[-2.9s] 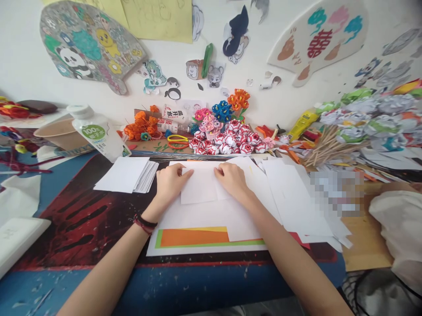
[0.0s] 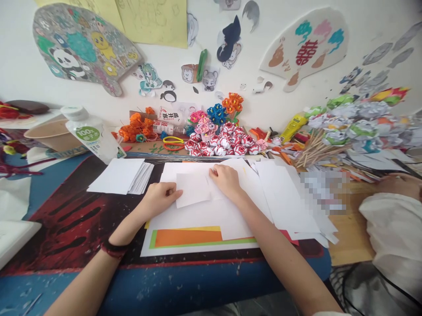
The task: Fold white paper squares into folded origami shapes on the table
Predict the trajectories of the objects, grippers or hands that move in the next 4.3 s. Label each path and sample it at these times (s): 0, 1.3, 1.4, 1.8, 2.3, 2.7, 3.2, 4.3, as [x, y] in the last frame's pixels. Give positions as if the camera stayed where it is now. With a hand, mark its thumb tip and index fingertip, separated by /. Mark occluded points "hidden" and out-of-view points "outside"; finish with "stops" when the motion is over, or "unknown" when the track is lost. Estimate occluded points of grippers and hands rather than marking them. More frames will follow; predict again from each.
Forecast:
white paper square: [193, 188] [189, 190] [188, 188] [205, 173] [226, 182] [226, 182] [230, 183] [202, 168]
white paper square: [220, 190] [220, 191] [219, 187] [228, 182] [236, 184] hidden hidden hidden
left hand: [181, 191]/[168, 198] [177, 198]/[163, 204] [177, 196]/[164, 203] [198, 182]/[188, 196] [217, 190]/[209, 202] [210, 177]/[204, 189] [221, 180]/[210, 187] [191, 167]/[186, 175]
right hand: [212, 170]/[215, 174] [213, 169]/[215, 175] [216, 164]/[216, 172] [235, 162]/[230, 163] [240, 162]/[236, 163] [237, 166]/[234, 167] [236, 167]/[234, 168] [214, 178]/[211, 175]

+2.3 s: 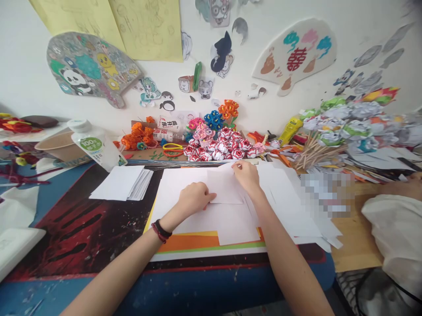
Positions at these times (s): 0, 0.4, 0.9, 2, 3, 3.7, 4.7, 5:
white paper square: [223, 186] [223, 187] [226, 187] [197, 173] [198, 177] [198, 178] [185, 171] [108, 176]
left hand: [214, 195]/[206, 206] [207, 182]/[201, 194] [217, 185]/[207, 192] [186, 173]/[182, 180] [185, 175]/[177, 183] [186, 176]/[177, 184] [162, 182]/[161, 188] [85, 188]/[82, 195]
right hand: [237, 166]/[233, 167] [234, 170]/[232, 171] [233, 171]/[231, 172] [209, 182]/[208, 180] [207, 177]/[212, 181] [207, 177]/[214, 183] [207, 175]/[204, 178] [204, 174]/[198, 177]

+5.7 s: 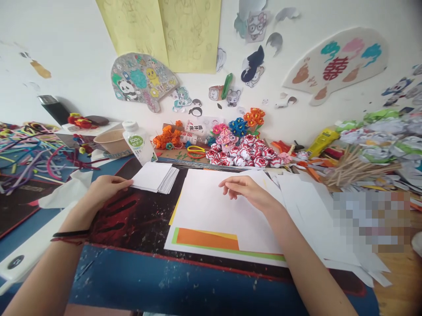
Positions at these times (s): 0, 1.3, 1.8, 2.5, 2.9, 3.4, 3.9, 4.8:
white rectangular paper sheet: [253, 219] [260, 218] [258, 217] [258, 216] [235, 176] [225, 178] stops
left hand: [137, 181]/[129, 185] [251, 215]/[250, 189] [247, 212]/[246, 191] [255, 222]/[252, 196] [230, 176]/[228, 168] [223, 179]/[218, 170] [220, 175]/[219, 174] [221, 177]/[218, 175]
right hand: [228, 184]/[221, 187] [262, 172]/[260, 169] [267, 168]/[264, 165] [267, 168]/[266, 166] [254, 160]/[246, 161] [229, 178]/[231, 179] [234, 173]/[238, 181] [237, 171]/[235, 175]

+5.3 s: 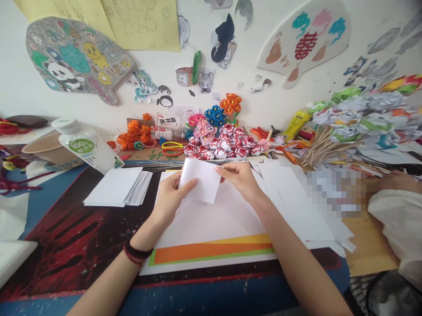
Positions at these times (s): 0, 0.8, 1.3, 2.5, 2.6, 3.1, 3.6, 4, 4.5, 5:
white rectangular paper sheet: [201, 181] [202, 181] [202, 181] [200, 181] [201, 180] [201, 180] [197, 184] [194, 188] [194, 190] [194, 193]
left hand: [198, 179]/[196, 176] [199, 180]/[197, 176] [199, 181]/[198, 178] [198, 180]/[196, 180] [196, 179]/[193, 180] [191, 178]/[187, 180] [187, 177]/[182, 179] [183, 174]/[178, 179] [178, 171]/[177, 172] [176, 169]/[175, 177]
right hand: [217, 169]/[214, 174] [219, 169]/[216, 175] [218, 169]/[216, 173] [209, 180]/[212, 184] [210, 180]/[213, 184] [210, 180]/[215, 183] [206, 186]/[215, 188] [203, 189]/[213, 192] [203, 192]/[211, 194] [204, 193]/[209, 196]

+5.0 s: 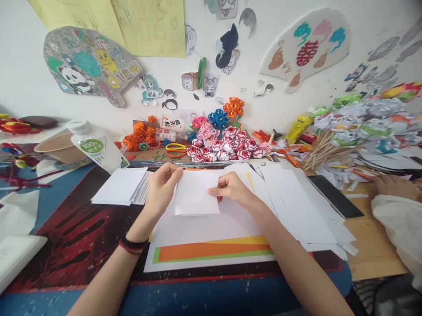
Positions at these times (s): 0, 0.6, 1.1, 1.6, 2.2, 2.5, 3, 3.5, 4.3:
white rectangular paper sheet: [198, 192] [203, 186] [207, 179] [202, 171] [202, 170] [202, 175] [205, 179] [203, 181] [208, 174]
left hand: [181, 169]/[180, 177] [188, 174]/[186, 182] [193, 179]/[189, 186] [188, 175]/[186, 182] [190, 174]/[187, 181] [190, 176]/[187, 181] [194, 181]/[189, 186] [191, 182]/[187, 186] [191, 183]/[187, 191]
right hand: [208, 193]/[212, 196] [214, 184]/[217, 186] [218, 178]/[219, 181] [315, 177]/[314, 166] [266, 163]/[266, 145] [212, 169]/[208, 171] [213, 174]/[212, 179] [211, 176]/[210, 180] [216, 171]/[216, 174]

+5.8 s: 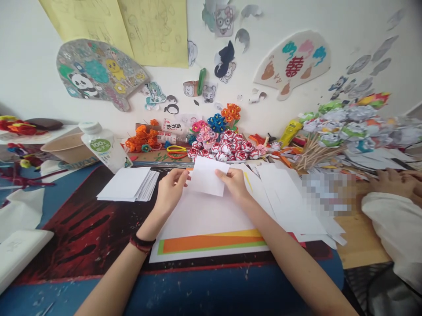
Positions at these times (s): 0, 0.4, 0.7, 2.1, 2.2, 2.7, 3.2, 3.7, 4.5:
white rectangular paper sheet: [208, 176] [202, 203] [207, 213] [229, 184] [223, 188] [206, 206] [208, 210] [188, 182] [212, 175]
left hand: [189, 173]/[190, 175] [195, 182]/[195, 189] [203, 189]/[203, 193] [191, 183]/[191, 186] [193, 178]/[193, 180] [196, 183]/[196, 189] [199, 183]/[201, 190] [173, 166]/[173, 171] [188, 178]/[187, 155]
right hand: [217, 172]/[217, 175] [211, 181]/[205, 181] [204, 187]/[206, 187] [232, 164]/[236, 169] [227, 166]/[232, 172] [209, 189]/[209, 190] [212, 189]/[213, 191] [215, 177]/[211, 180] [222, 169]/[230, 177]

